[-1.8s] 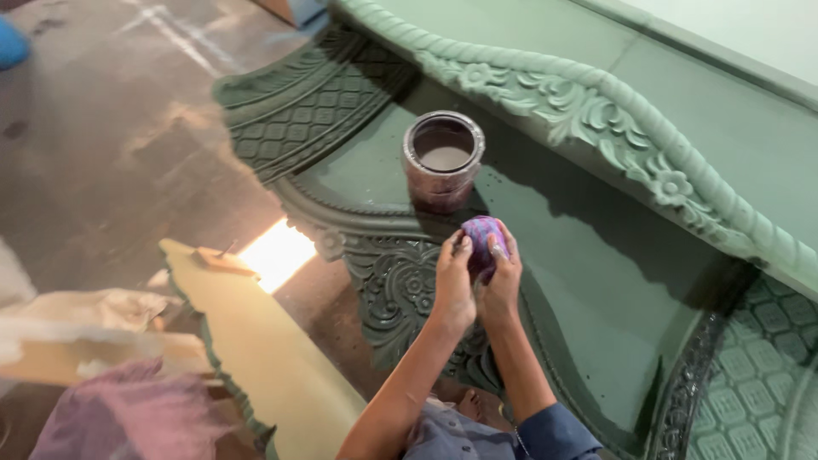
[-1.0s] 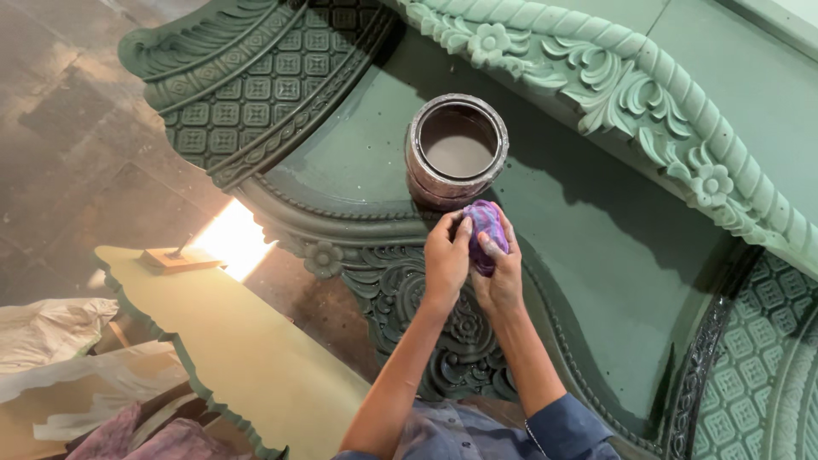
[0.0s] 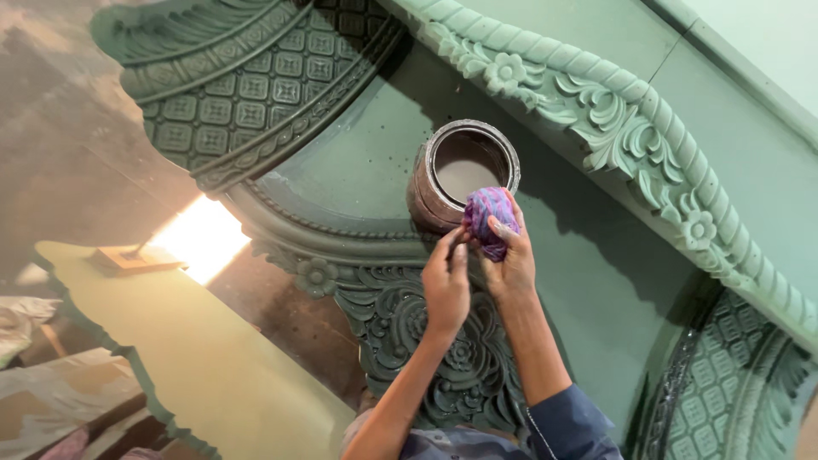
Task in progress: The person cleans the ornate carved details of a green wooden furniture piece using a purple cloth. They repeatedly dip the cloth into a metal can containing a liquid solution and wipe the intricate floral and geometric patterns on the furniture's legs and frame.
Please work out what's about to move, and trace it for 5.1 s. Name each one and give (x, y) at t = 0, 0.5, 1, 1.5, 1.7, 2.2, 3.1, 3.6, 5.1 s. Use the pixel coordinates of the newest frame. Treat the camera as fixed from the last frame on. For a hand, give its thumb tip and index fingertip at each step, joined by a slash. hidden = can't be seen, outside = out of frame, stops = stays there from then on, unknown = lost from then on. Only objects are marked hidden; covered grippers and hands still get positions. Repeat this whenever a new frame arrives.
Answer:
purple cloth: (489, 218) (481, 213) (498, 160) (504, 165) (518, 162) (526, 128) (683, 335) (660, 362) hidden
left hand: (459, 246)/(459, 229) (465, 228)/(466, 220) (434, 247)/(436, 242) (435, 250)/(440, 246) (434, 250)/(439, 245) (431, 264)/(433, 258) (552, 353)/(551, 345) (558, 351)/(555, 341) (563, 356)/(561, 347)
right hand: (493, 222)/(500, 189) (491, 211)/(487, 182) (491, 175)/(490, 148) (499, 173)/(490, 158) (507, 161)/(502, 149) (523, 125)/(522, 109) (681, 343)/(671, 325) (678, 385)/(655, 366) (707, 312)/(709, 299)

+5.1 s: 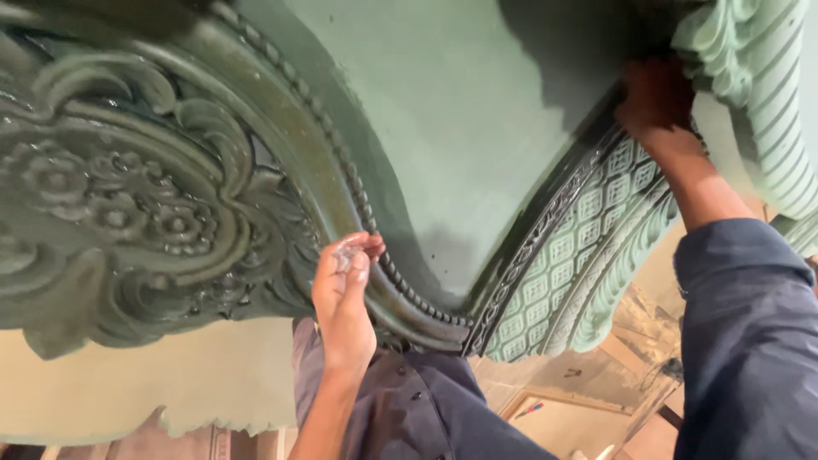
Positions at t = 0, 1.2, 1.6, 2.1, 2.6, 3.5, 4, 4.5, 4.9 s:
purple cloth: hidden (472, 268) (453, 279) (457, 283) (464, 327) (325, 249) (324, 297) (306, 307) (293, 288)
left hand: (359, 261)/(363, 241) (373, 376)/(369, 348) (371, 379)/(366, 351) (375, 380)/(371, 352) (377, 323)/(370, 308) (285, 333)/(269, 320) (245, 345)/(229, 332) (185, 345)/(172, 327) (158, 333)/(147, 311)
right hand: (608, 114)/(614, 92) (472, 277)/(457, 258) (466, 283)/(453, 270) (472, 289)/(457, 272) (466, 340)/(443, 322) (338, 247)/(306, 235) (341, 303)/(301, 288) (283, 303)/(278, 275) (281, 282)/(284, 256)

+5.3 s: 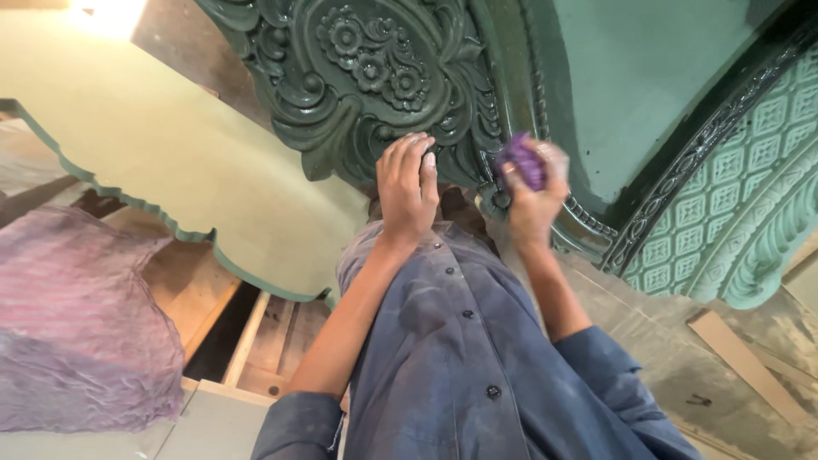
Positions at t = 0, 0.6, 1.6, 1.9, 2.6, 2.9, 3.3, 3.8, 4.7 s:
purple cloth: (523, 162) (529, 165) outside outside outside outside outside outside outside
left hand: (430, 157)/(430, 141) (450, 152)/(451, 139) outside outside outside outside outside outside outside
right hand: (503, 164)/(523, 141) (527, 164)/(548, 142) outside outside outside outside outside outside outside

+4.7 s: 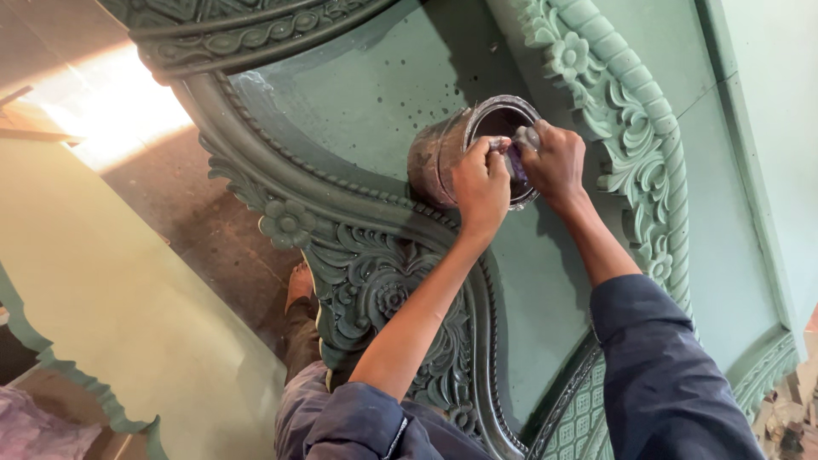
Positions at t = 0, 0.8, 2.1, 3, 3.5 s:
purple cloth: (519, 155) (551, 176) (530, 173) (582, 253) (562, 330)
left hand: (495, 150)/(504, 141) (489, 148)/(499, 140) (523, 157)/(513, 137) (592, 248)/(586, 230) (553, 334)/(548, 315)
right hand: (523, 137)/(534, 144) (550, 174)/(563, 169) (533, 187)/(560, 148) (632, 312)/(643, 292) (584, 337)/(581, 321)

